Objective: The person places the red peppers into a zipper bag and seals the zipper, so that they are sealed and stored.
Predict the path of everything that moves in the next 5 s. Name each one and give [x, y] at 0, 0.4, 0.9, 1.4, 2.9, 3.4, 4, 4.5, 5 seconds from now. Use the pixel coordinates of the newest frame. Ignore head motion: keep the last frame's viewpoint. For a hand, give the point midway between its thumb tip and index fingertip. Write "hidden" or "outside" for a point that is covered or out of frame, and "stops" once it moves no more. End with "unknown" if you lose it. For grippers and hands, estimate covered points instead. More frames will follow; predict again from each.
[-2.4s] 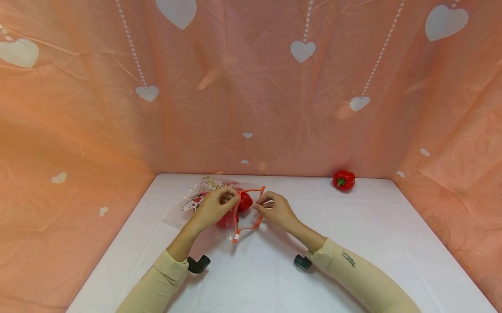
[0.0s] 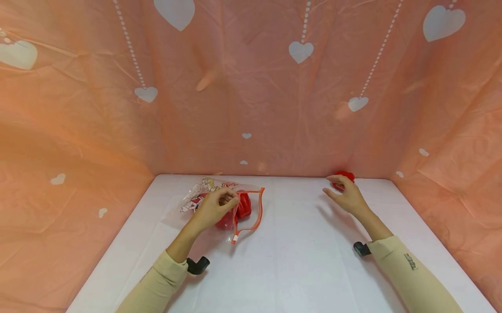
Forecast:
red bell pepper: [344, 178] [342, 181] [342, 179] [342, 180] [344, 183] [341, 184] [333, 189] [320, 191] [307, 195]
right hand: [323, 185] [332, 180] [333, 177] [335, 177] [347, 183] [343, 186] [334, 190] [323, 192] [310, 195]

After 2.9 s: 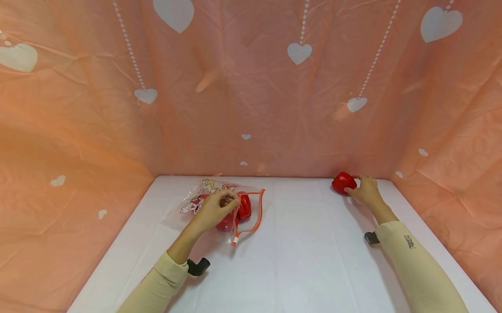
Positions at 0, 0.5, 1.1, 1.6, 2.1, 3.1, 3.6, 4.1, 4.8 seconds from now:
red bell pepper: [344, 183] [341, 185] [332, 189] [320, 191] [307, 195] [284, 208] [276, 211] [268, 215] [257, 212]
right hand: [347, 184] [343, 186] [334, 190] [322, 193] [309, 196] [286, 209] [279, 214] [270, 217] [259, 215]

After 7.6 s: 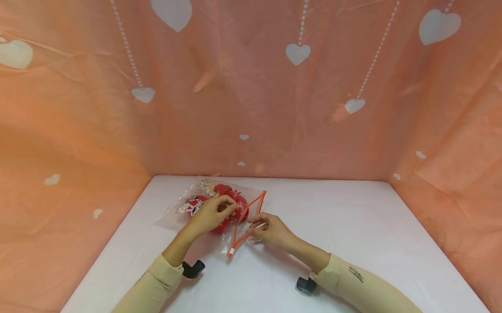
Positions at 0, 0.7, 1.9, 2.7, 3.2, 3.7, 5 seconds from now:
left hand: [234, 209] [224, 227] [215, 255] [213, 264] [216, 262] [219, 258] [224, 255]
right hand: [246, 228] [241, 244] [231, 256] [226, 256] stops

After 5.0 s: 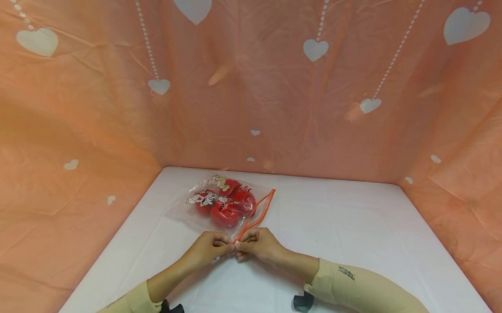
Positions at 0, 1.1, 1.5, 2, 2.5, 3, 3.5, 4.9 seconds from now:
right hand: [233, 247] [235, 245] [238, 241] [239, 238] [244, 231] [249, 223] [252, 218] [269, 193]

